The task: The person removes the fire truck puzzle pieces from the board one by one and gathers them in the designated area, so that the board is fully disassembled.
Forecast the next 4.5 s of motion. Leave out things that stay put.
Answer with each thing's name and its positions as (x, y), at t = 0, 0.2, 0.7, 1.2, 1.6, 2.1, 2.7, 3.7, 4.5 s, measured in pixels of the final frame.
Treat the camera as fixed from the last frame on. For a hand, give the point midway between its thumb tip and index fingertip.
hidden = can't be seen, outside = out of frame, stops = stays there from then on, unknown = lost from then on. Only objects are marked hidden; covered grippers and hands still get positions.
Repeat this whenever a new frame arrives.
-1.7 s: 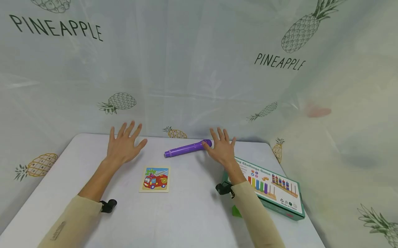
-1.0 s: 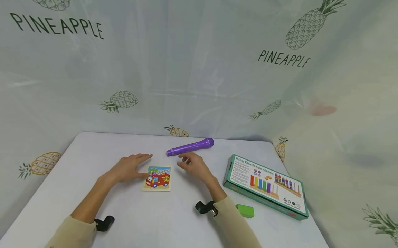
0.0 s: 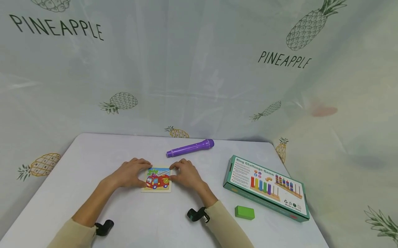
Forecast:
blue sky and ladder corner puzzle piece: (166, 172) (166, 172) (166, 172) (166, 172) (166, 172) (166, 172) (166, 172) (167, 170) (178, 169)
right hand: (169, 176) (169, 176) (168, 176) (168, 176) (168, 175) (168, 175) (168, 175) (168, 172) (180, 168)

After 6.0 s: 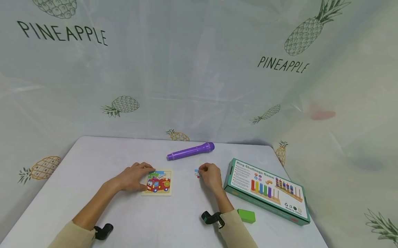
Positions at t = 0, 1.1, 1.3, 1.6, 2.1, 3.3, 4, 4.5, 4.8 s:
blue and green edge puzzle piece: (160, 174) (160, 174) (160, 174) (160, 174) (160, 174) (158, 174) (158, 173) (169, 170) (181, 170)
right hand: (200, 172) (166, 178) (163, 179) (163, 179) (163, 179) (162, 177) (160, 174) (173, 169) (183, 169)

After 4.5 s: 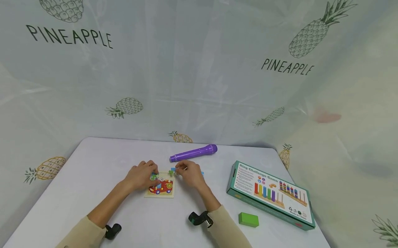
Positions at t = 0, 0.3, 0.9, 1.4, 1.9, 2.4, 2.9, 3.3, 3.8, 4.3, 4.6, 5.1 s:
blue and green edge puzzle piece: (172, 172) (184, 171) (189, 174) stops
right hand: (176, 171) (186, 171) (192, 174) (192, 174) (192, 174) (190, 177) (190, 177) (190, 176) (168, 180) (157, 183) (156, 183) (157, 179)

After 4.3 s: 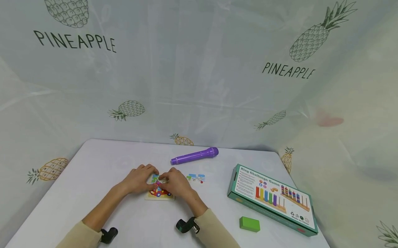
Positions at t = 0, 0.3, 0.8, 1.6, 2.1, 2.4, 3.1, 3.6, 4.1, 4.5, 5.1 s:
green tree corner puzzle piece: (155, 178) (155, 178) (155, 178) (155, 178) (154, 178) (158, 177) (176, 174) (180, 176) stops
right hand: (158, 185) (157, 185) (158, 181) (158, 179) (156, 179) (160, 175) (178, 173) (182, 176) stops

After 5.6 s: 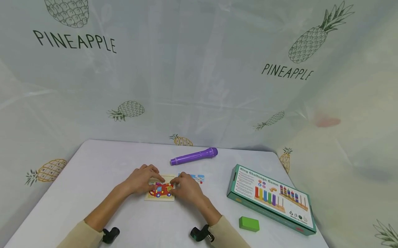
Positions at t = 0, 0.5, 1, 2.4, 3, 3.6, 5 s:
red puzzle piece with yellow hose reel: (169, 187) (169, 187) (169, 187) (199, 186) stops
right hand: (170, 191) (170, 190) (170, 188) (203, 186) (203, 187) (204, 187) (161, 187)

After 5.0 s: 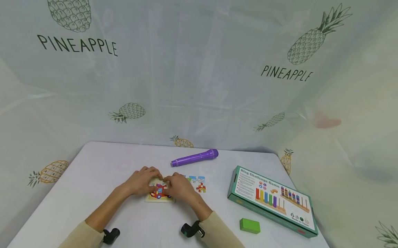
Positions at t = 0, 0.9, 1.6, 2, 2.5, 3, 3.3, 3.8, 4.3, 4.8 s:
red truck window center puzzle piece: (160, 189) (161, 188) (160, 187) (175, 184) (189, 187) (191, 189) stops
right hand: (162, 189) (161, 188) (163, 184) (176, 181) (190, 184) stops

